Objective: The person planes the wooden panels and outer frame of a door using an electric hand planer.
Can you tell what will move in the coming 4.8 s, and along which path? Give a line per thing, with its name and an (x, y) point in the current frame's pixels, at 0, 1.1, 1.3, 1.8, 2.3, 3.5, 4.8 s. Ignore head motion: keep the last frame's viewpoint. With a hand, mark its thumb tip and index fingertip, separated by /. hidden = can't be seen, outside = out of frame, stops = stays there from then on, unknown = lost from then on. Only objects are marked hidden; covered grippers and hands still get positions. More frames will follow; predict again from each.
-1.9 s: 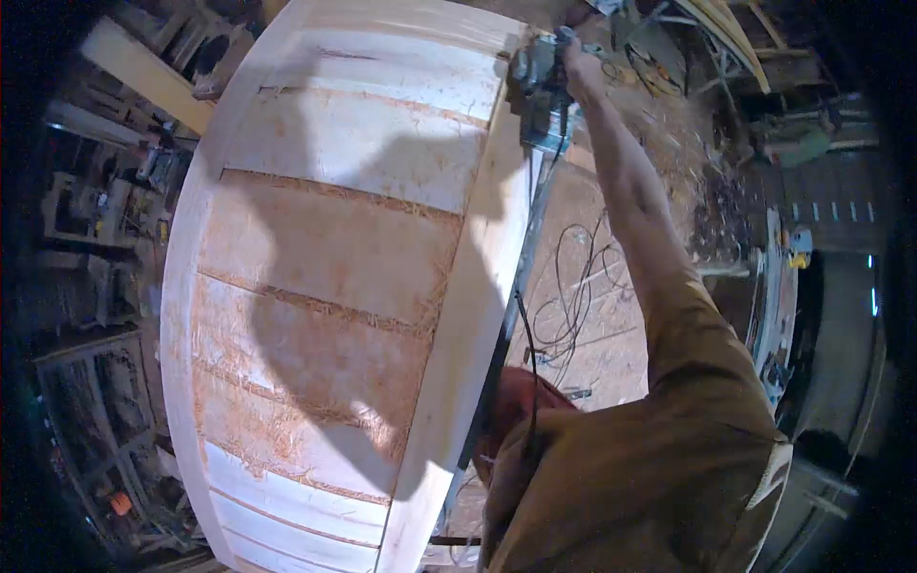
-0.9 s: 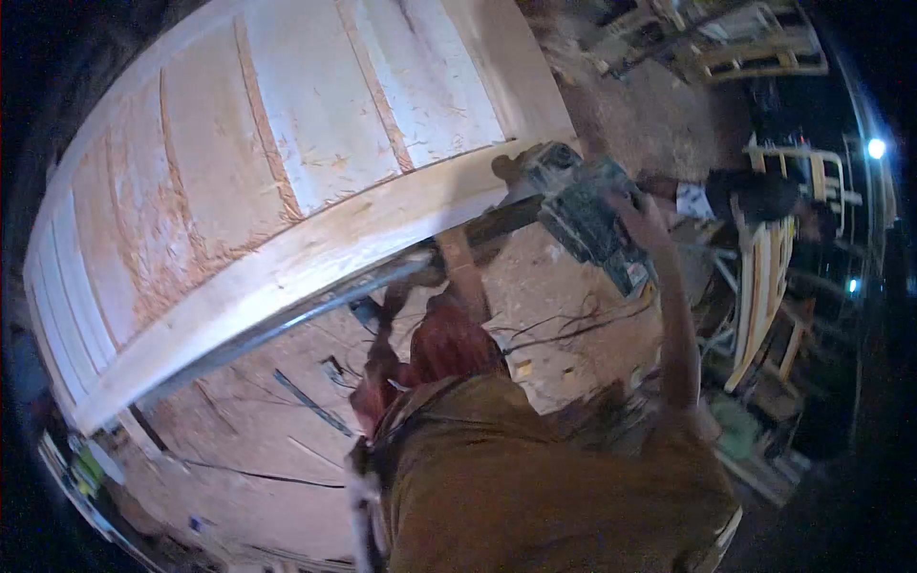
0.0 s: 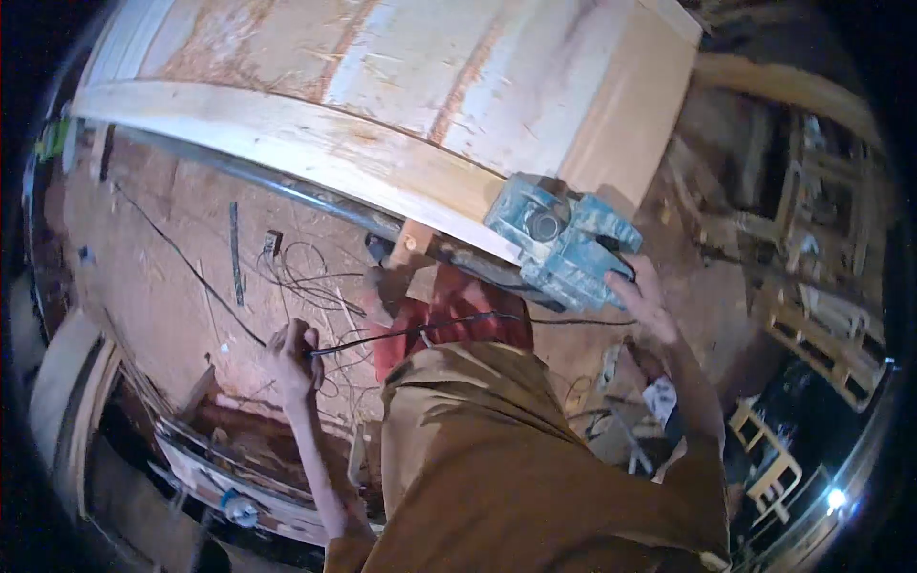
teal electric hand planer: (562, 244) (156, 95) (137, 91) (107, 90) (97, 84) (103, 84) (618, 168)
black power cord: (408, 331) (197, 230) (187, 172) (172, 136) (140, 150) (88, 199) (380, 115)
left hand: (304, 330)/(303, 338) (97, 233)/(108, 231) (85, 192)/(89, 195) (88, 150)/(80, 150) (97, 140)/(93, 139) (78, 178)/(83, 171) (589, 170)/(608, 159)
right hand: (610, 269)/(613, 261) (130, 75)/(161, 69) (114, 74)/(133, 72) (88, 78)/(100, 75) unknown

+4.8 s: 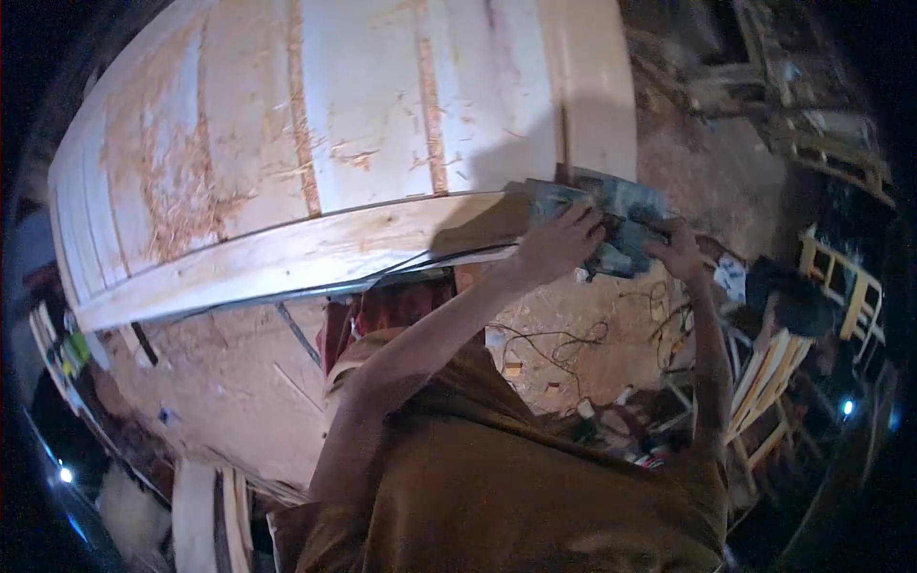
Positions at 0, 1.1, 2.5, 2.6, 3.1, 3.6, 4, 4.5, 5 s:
teal electric hand planer: (605, 223) (267, 271) (121, 304) (115, 307) (98, 313) (104, 316) (123, 303) (92, 317) (122, 296)
black power cord: (408, 264) (294, 372) (171, 301) (158, 305) (148, 316) (152, 328) (156, 329) (152, 326) (124, 347)
left hand: (584, 244)/(595, 224) (244, 382)/(244, 374) (145, 341)/(145, 343) (143, 341)/(143, 342) (146, 343)/(145, 344) (146, 348)/(149, 345) (150, 346)/(154, 342) (147, 346)/(151, 343) (115, 333)/(112, 325)
right hand: (638, 238)/(642, 220) (266, 274)/(290, 260) (102, 306)/(112, 298) (97, 308)/(106, 301) (80, 319)/(86, 315) (98, 319)/(107, 308) (119, 312)/(125, 297) (81, 325)/(87, 313) (121, 304)/(127, 294)

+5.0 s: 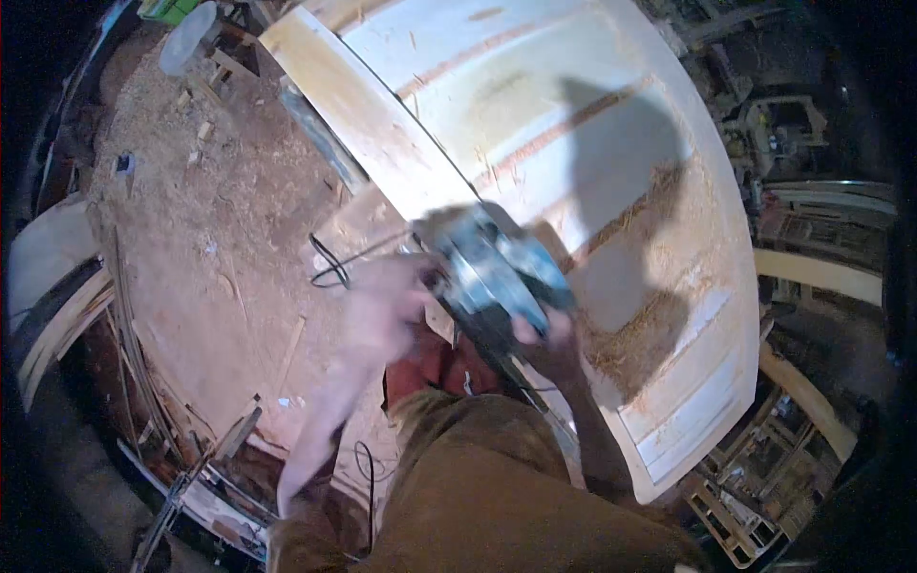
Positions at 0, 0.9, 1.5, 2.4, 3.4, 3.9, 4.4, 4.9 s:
teal electric hand planer: (494, 275) (370, 133) (420, 189) (615, 458) (339, 99) (375, 123) (588, 486) (534, 568)
black power cord: (332, 265) (377, 381) (370, 355) (444, 318) (387, 281) (367, 292) (524, 493) (537, 545)
left hand: (414, 291)/(421, 268) (320, 335)/(330, 320) (346, 265)/(339, 237) (616, 468)/(631, 460) (289, 246)/(280, 240) (302, 234)/(293, 221) (498, 399)/(518, 390) (621, 496)/(636, 492)
right hand: (513, 316)/(518, 306) (346, 112)/(373, 120) (360, 156)/(383, 152) (611, 483)/(622, 473) (296, 47)/(325, 62) (346, 126)/(371, 126) (591, 485)/(592, 475) outside

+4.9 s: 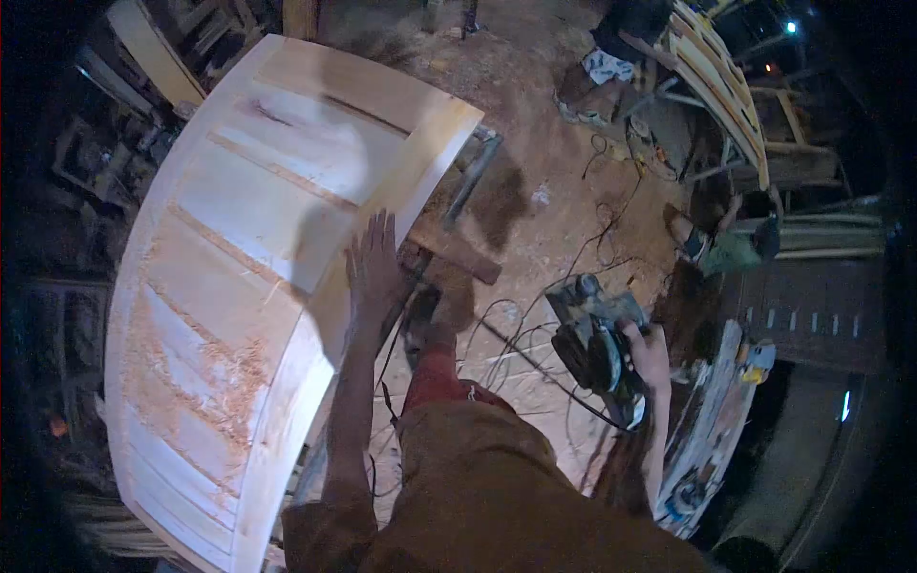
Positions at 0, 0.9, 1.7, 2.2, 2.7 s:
teal electric hand planer: (602, 344) (542, 87) (499, 125) (498, 130) (512, 73)
black power cord: (537, 368) (546, 185) (538, 182) (534, 179) (564, 143)
left hand: (404, 247)/(389, 215) (526, 191)/(516, 187) (515, 207)/(522, 216) (515, 208)/(521, 215) (536, 200)/(546, 204)
right hand: (620, 319)/(630, 324) (538, 78)/(538, 77) (498, 120)/(492, 117) (497, 125)/(491, 121) (522, 75)/(515, 71)

